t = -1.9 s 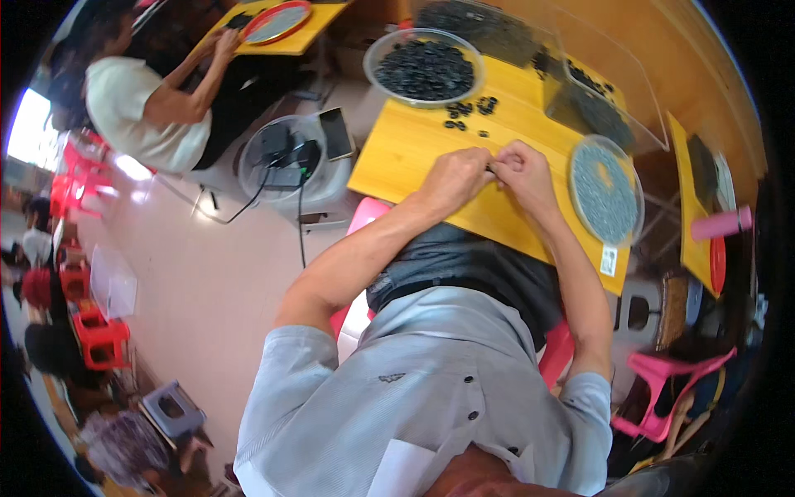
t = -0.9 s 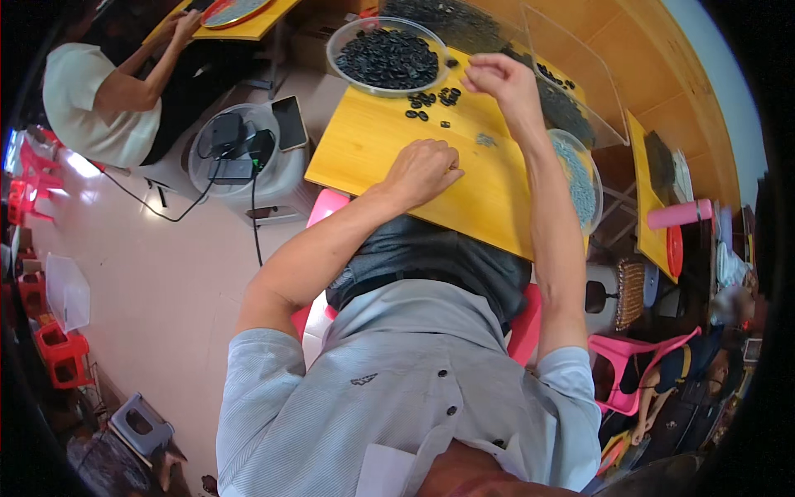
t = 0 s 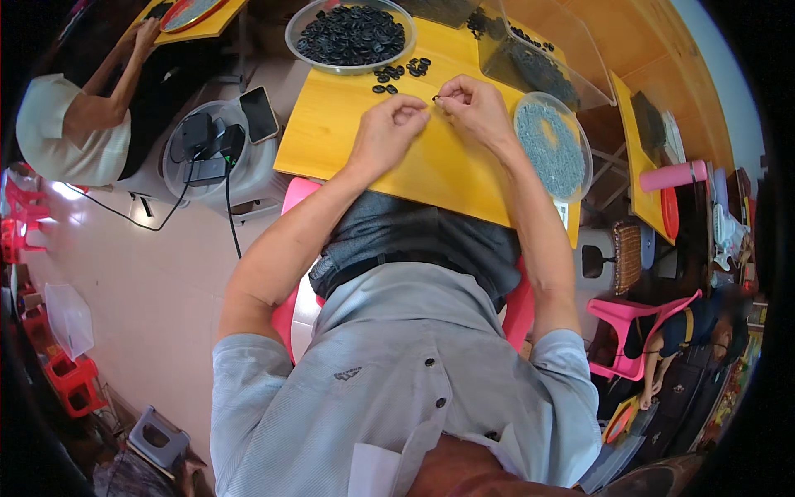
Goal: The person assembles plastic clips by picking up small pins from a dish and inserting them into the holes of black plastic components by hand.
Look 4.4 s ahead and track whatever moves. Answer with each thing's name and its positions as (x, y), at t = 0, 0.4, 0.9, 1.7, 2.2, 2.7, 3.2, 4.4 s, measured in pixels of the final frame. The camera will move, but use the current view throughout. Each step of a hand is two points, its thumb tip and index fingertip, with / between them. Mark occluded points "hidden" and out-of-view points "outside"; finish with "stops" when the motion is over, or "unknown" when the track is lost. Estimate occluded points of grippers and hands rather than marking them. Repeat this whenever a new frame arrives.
small black plastic component: (436, 98) (438, 127) (422, 110) hidden hidden hidden hidden (436, 118)
left hand: (424, 116)/(422, 108) (430, 125)/(432, 125) (418, 112)/(415, 106) (412, 113)/(418, 110) (413, 112)/(418, 109) (423, 127)/(422, 116) (425, 125)/(425, 119) (429, 122)/(429, 116)
right hand: (443, 103)/(445, 100) (440, 129)/(440, 125) (469, 114)/(466, 112) (454, 116)/(450, 115) (455, 118)/(449, 117) (445, 123)/(446, 125) stops

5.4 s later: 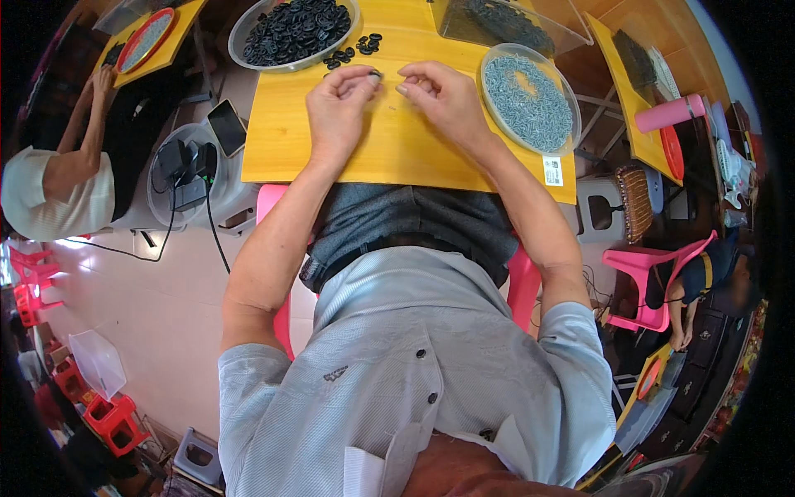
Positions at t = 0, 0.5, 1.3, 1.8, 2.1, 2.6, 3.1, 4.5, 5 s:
small black plastic component: (375, 75) (332, 63) (307, 61) (370, 78) (377, 84) (378, 85) (379, 85) (381, 93) hidden
oval black plastic component: hidden hidden (344, 75) (396, 76) (397, 76) (392, 80) (392, 82) (389, 90) (402, 104)
left hand: (374, 79)/(373, 71) (335, 67)/(330, 60) (307, 63)/(303, 59) (370, 82)/(370, 73) (376, 87)/(374, 79) (379, 88)/(376, 81) (378, 88)/(377, 81) (380, 94)/(378, 89) (399, 119)/(396, 95)
right hand: (408, 86)/(406, 82) (389, 169)/(386, 114) (350, 77)/(353, 69) (402, 75)/(395, 71) (405, 76)/(398, 70) (401, 82)/(393, 74) (399, 83)/(392, 77) (395, 89)/(388, 84) (409, 100)/(403, 89)

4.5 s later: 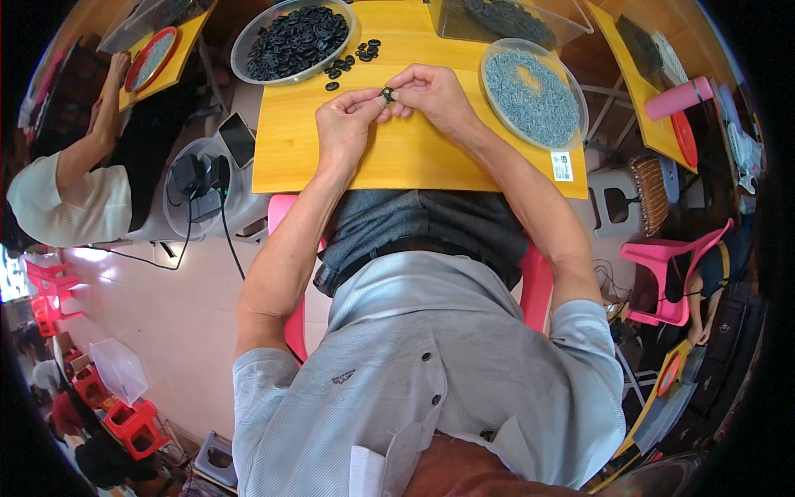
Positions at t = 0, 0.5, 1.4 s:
oval black plastic component: (389, 94) (403, 107) (394, 109)
left hand: (381, 98)/(380, 94) (402, 122)/(398, 98) (399, 121)/(390, 103)
right hand: (396, 93)/(389, 88) (410, 103)/(403, 92) (397, 103)/(401, 109)

